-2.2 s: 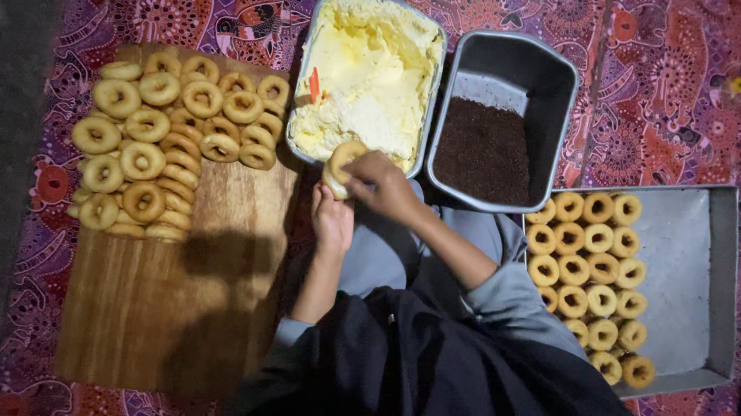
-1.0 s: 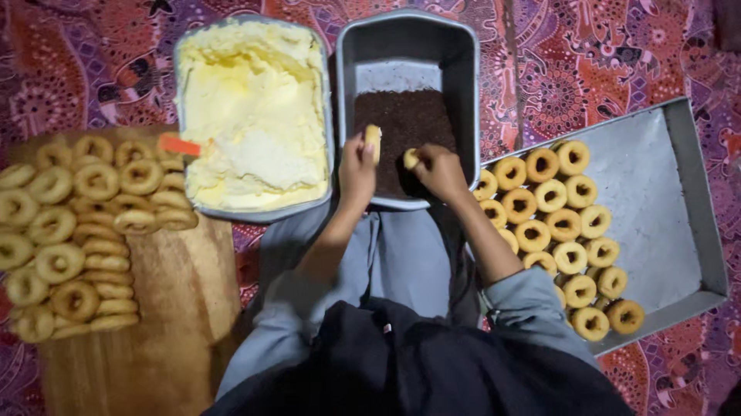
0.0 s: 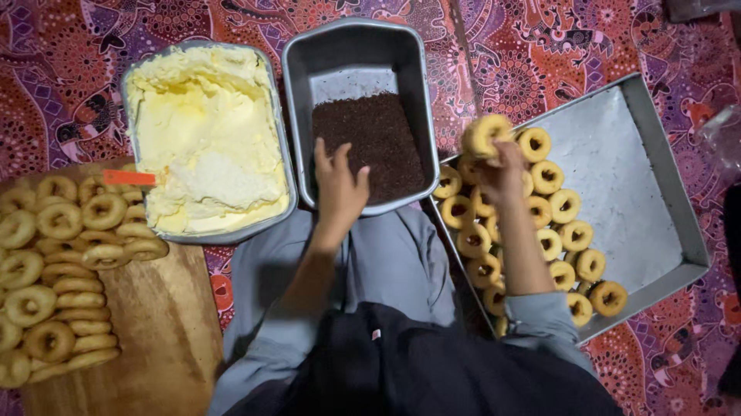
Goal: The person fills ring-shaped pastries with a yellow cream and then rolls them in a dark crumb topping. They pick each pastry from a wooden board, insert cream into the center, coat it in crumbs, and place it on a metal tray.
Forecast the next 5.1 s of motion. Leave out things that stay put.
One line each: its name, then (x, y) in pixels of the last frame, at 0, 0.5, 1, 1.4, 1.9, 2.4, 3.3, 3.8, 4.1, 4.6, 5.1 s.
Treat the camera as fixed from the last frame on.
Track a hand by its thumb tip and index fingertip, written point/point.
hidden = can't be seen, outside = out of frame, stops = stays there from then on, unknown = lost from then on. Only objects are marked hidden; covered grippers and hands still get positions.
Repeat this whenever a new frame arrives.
golden ring pastry: (491, 135) (565, 148) (560, 141) stops
golden ring pastry: (145, 248) (145, 248) (142, 232) (241, 273) (204, 209) (209, 192) (257, 218) (388, 162) (377, 146) (464, 153) (573, 178)
golden ring pastry: (137, 232) (181, 248) (223, 263) (256, 275) (246, 251) (243, 232) (280, 221) (350, 143) (356, 152) (451, 159) hidden
left hand: (365, 166)/(346, 143) (189, 290)/(170, 292) (162, 226)/(133, 236) (255, 292)/(233, 283) (199, 259)/(218, 250) (202, 247)/(219, 227) (252, 228)/(268, 210) (354, 152)/(346, 141) (338, 153)/(350, 145) (375, 162)/(371, 151) (211, 284)/(208, 276)
right hand: (500, 146)/(498, 144) (563, 143)/(562, 139) (516, 121)/(538, 110) (259, 276)/(254, 262) (225, 219)/(212, 205) (225, 213)/(212, 199) (284, 227)/(277, 213) (406, 159)/(396, 152) (382, 164)/(382, 147) (476, 160)/(474, 156) (580, 173)/(574, 171)

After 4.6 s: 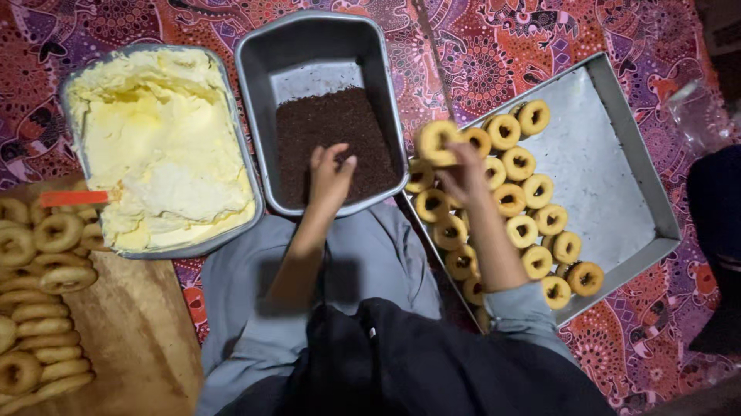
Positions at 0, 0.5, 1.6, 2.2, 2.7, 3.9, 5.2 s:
golden ring pastry: (441, 141) (553, 156) (528, 154) stops
golden ring pastry: (58, 232) (58, 232) (58, 232) (210, 267) (167, 253) (154, 235) (292, 152)
golden ring pastry: (12, 246) (12, 246) outside (171, 301) (172, 273) (162, 274) (304, 165)
left hand: (351, 159)/(346, 148) (195, 301)/(191, 293) (26, 244)/outside (169, 279)/(185, 272) (152, 271)/(169, 247) (153, 289)/(171, 259) (291, 160)/(304, 149)
right hand: (454, 147)/(451, 143) (558, 150)/(552, 149) (430, 204)/(433, 197) (193, 303)/(186, 280) (171, 268)/(154, 260) (177, 243)/(157, 235) (319, 175)/(307, 164)

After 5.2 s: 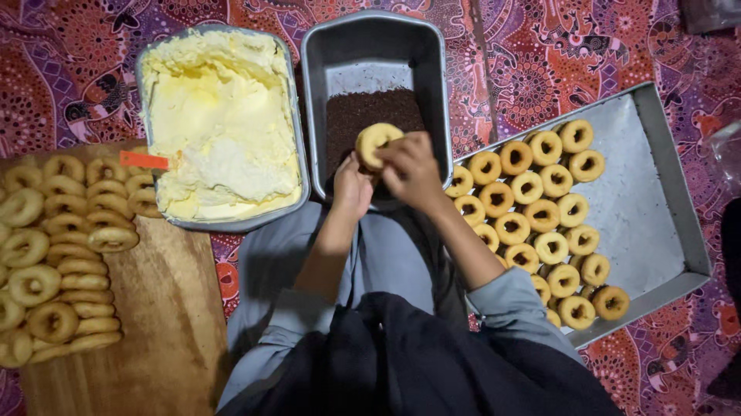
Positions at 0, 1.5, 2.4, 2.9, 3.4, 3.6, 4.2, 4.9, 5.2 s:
golden ring pastry: (379, 144) (594, 201) (583, 208) stops
pale ring pastry: (12, 348) (12, 348) (165, 298) (245, 271) (209, 252) (218, 202) (194, 245) (230, 216) (358, 171)
browned ring pastry: (52, 322) (52, 322) (9, 351) (209, 299) (220, 271) (219, 266) (218, 269) (232, 259) (307, 190)
left hand: (353, 153)/(367, 144) (136, 303)/(93, 326) (24, 339)/(6, 354) (218, 280)/(216, 273) (204, 268)/(226, 248) (205, 271)/(223, 248) (203, 275)/(221, 250) (221, 268)/(237, 240) (304, 190)/(312, 179)
right hand: (390, 170)/(382, 158) (590, 191)/(609, 181) (387, 228)/(387, 222) (246, 301)/(237, 272) (229, 264)/(219, 252) (224, 229)/(214, 218) (226, 251)/(216, 242) (271, 223)/(251, 216) (363, 175)/(367, 171)

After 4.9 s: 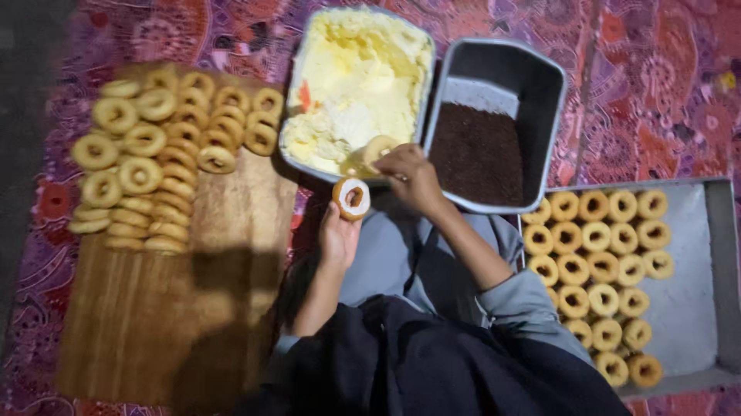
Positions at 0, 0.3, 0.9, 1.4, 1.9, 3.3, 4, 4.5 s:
pale ring pastry: (381, 154) (476, 160) (485, 147) (565, 195) (663, 310) (641, 293) stops
browned ring pastry: (351, 198) (427, 161) (455, 156) hidden hidden hidden hidden hidden
browned ring pastry: (164, 245) (164, 245) (164, 245) (164, 245) (164, 245) (366, 205) (326, 168) (358, 146)
golden ring pastry: (169, 231) (169, 231) (169, 231) (169, 231) (169, 231) (329, 235) (320, 204) (319, 207)
left hand: (331, 205)/(347, 188) (422, 160)/(426, 155) (443, 153)/(457, 148) (482, 172)/(473, 147) (299, 219)/(297, 209) (321, 225)/(318, 219) (297, 203)/(312, 190) (294, 208)/(314, 193)
right hand: (394, 177)/(382, 164) (469, 165)/(473, 164) (491, 166)/(494, 151) (581, 205)/(575, 202) (677, 300)/(675, 299) (360, 223)/(367, 201) (336, 193)/(325, 179) (348, 177)/(339, 164)

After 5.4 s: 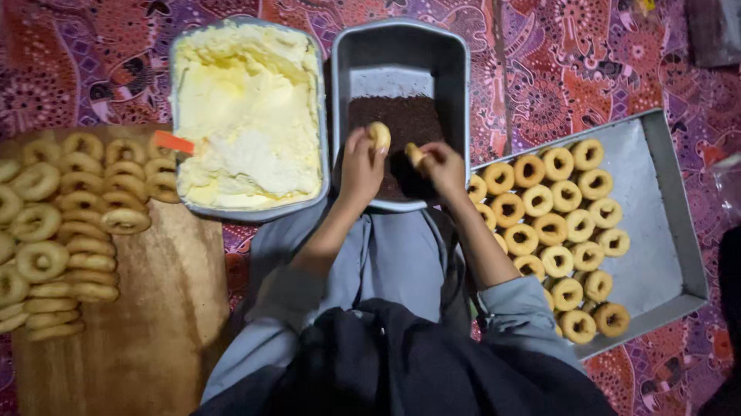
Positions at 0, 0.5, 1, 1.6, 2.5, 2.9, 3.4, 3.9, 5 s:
browned ring pastry: (415, 155) (403, 152) (555, 207) (627, 284) (605, 281) stops
golden ring pastry: (377, 138) (389, 164) (549, 216) hidden hidden hidden hidden hidden hidden
pale ring pastry: (42, 261) (42, 261) (42, 261) (42, 261) outside (119, 248) (245, 257) (203, 237) (316, 189)
pale ring pastry: hidden hidden hidden hidden hidden (73, 257) (172, 304) (175, 258) (287, 225)
left hand: (377, 152)/(370, 148) (376, 157)/(391, 148) (403, 178)/(388, 155) (233, 260)/(227, 255) (3, 271)/outside (103, 259)/(103, 254) (223, 256)/(228, 250) (196, 235)/(218, 216) (287, 211)/(305, 199)
right hand: (425, 159)/(421, 152) (425, 170)/(429, 150) (565, 217)/(564, 214) (630, 268)/(625, 263) (552, 257)/(576, 246) (422, 228)/(429, 209) (255, 270)/(251, 248) (229, 238)/(217, 231) (333, 196)/(327, 186)

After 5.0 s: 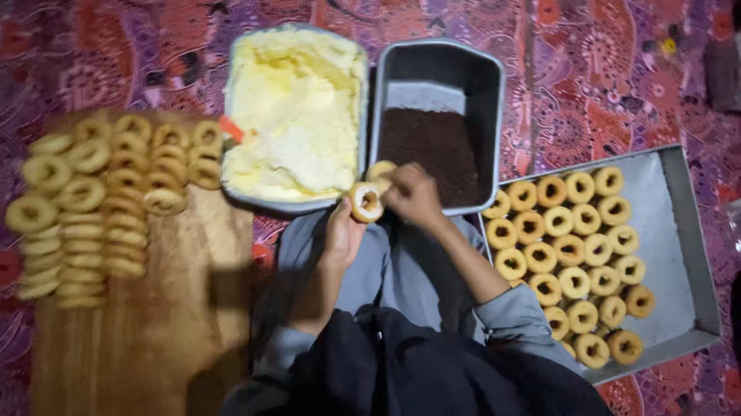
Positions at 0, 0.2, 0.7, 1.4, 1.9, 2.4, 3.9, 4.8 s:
pale ring pastry: (382, 176) (461, 144) (455, 132) (683, 315) (687, 337) (658, 340) hidden hidden
pale ring pastry: (367, 201) (418, 150) (422, 158) hidden hidden hidden hidden hidden
pale ring pastry: (81, 193) (81, 193) (81, 193) hidden hidden hidden (143, 205) (266, 153)
pale ring pastry: (30, 214) hidden hidden hidden hidden hidden (112, 212) (249, 229)
left hand: (346, 197)/(363, 188) (419, 159)/(412, 160) (413, 149)/(428, 142) (408, 195)/(404, 177) (301, 231)/(296, 223) (274, 272)/(278, 277) (152, 214)/(120, 205) (236, 221)/(264, 213)
right hand: (396, 185)/(393, 173) (454, 153)/(452, 145) (457, 155)/(453, 141) (683, 315)/(693, 315) (681, 323)/(677, 319) (690, 319)/(728, 319) (334, 194)/(334, 171) (273, 182)/(261, 168)

